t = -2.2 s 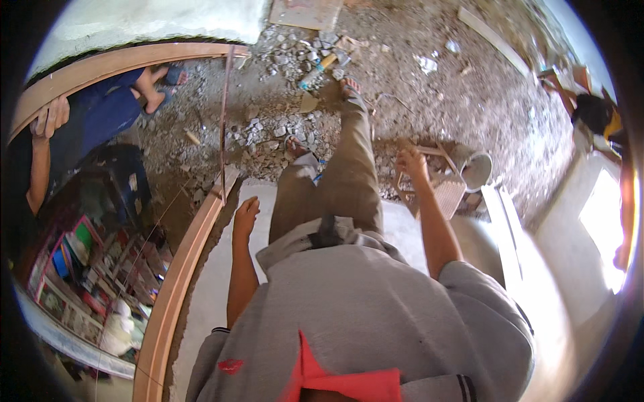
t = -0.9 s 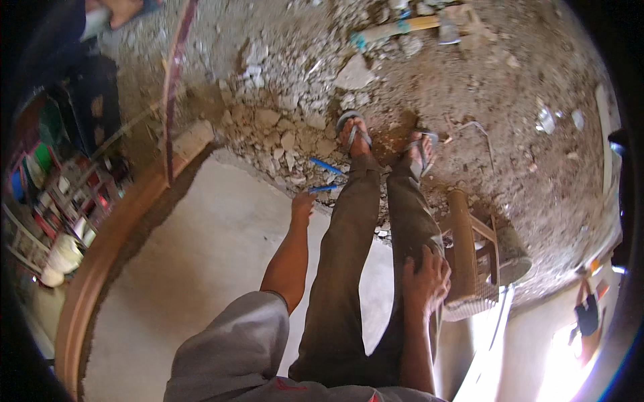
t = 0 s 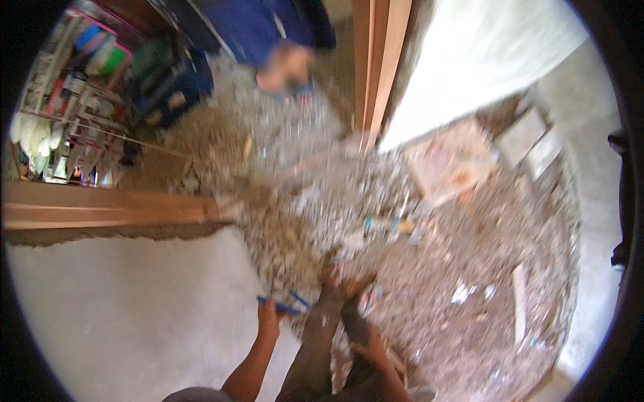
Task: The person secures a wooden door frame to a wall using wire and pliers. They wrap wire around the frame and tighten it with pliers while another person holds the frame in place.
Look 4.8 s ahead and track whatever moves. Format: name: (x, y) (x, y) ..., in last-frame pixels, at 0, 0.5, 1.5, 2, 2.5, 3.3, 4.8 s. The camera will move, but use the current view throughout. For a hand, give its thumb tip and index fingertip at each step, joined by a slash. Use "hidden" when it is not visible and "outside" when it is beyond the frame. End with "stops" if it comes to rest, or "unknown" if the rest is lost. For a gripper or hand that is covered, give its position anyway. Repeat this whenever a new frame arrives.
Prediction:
blue-handled pliers: (289, 305) (426, 300) (525, 19) hidden hidden hidden hidden
left hand: (271, 298)/(274, 296) (363, 315)/(360, 306) outside unknown
right hand: (350, 344)/(371, 325) (434, 333)/(462, 294) (548, 64)/(562, 50) unknown

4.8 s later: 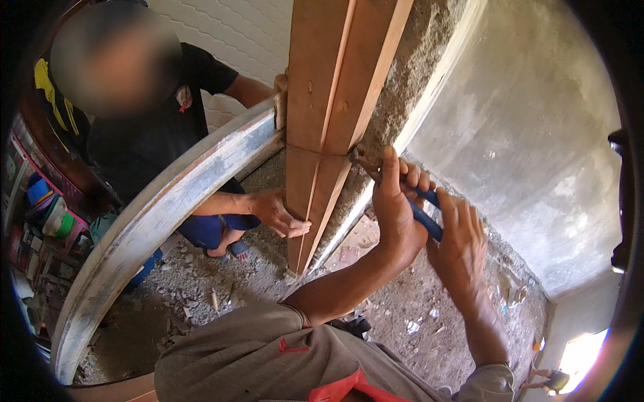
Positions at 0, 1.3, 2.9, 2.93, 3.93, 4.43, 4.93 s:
blue-handled pliers: (402, 191) (422, 173) (407, 196) (404, 197) (403, 196) (421, 133) (379, 113)
left hand: (384, 153)/(402, 174) (394, 144)/(405, 161) (340, 159)/(384, 140) (345, 164)/(385, 145) (389, 166)/(407, 181) (413, 150)/(437, 142) (306, 171)/(334, 170)
right hand: (435, 232)/(444, 187) (458, 215)/(459, 164) (433, 259)/(426, 243) (425, 261)/(417, 245) (433, 241)/(446, 196) (478, 125)/(469, 90) (432, 84)/(408, 67)

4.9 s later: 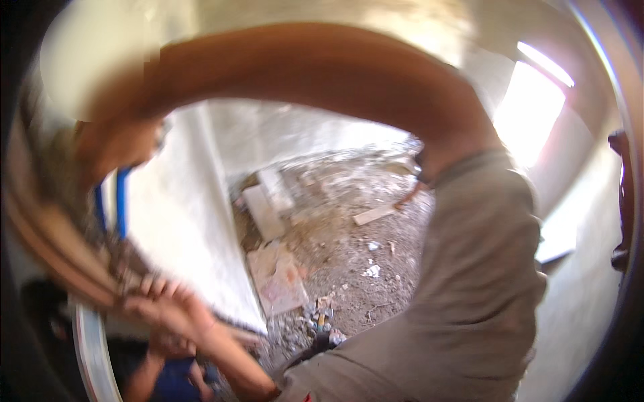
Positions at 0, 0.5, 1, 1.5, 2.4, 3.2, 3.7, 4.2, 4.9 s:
blue-handled pliers: (113, 226) (114, 236) (182, 246) (198, 268) (189, 290) (165, 228) (140, 191) (186, 225) (203, 270)
left hand: (130, 305)/(138, 289) (128, 302)/(130, 283) (150, 296)/(161, 282) (185, 290)/(185, 271) (177, 328)/(176, 284) (134, 233)/(153, 211) (160, 289)/(174, 270) (147, 299)/(157, 270) (160, 298)/(171, 267)
right hand: (122, 159)/(101, 167) (117, 180)/(111, 171) (225, 244)/(227, 231) (226, 285)/(219, 275) (221, 323)/(217, 320) (219, 180)/(180, 167) (159, 107)/(120, 127) (251, 208)/(228, 199) (238, 296)/(227, 275)

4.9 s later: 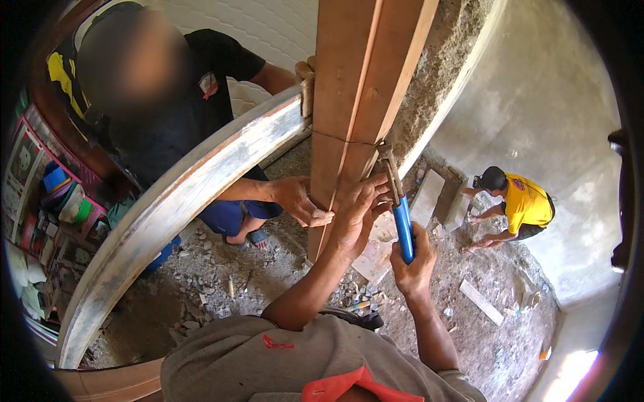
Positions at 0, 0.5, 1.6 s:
blue-handled pliers: (399, 201) (412, 201) (421, 196)
left hand: (368, 186)/(389, 174) (390, 200)/(423, 174) (411, 158)/(428, 181)
right hand: (399, 245)/(410, 224) (416, 255)/(413, 240) (438, 241)/(462, 209)

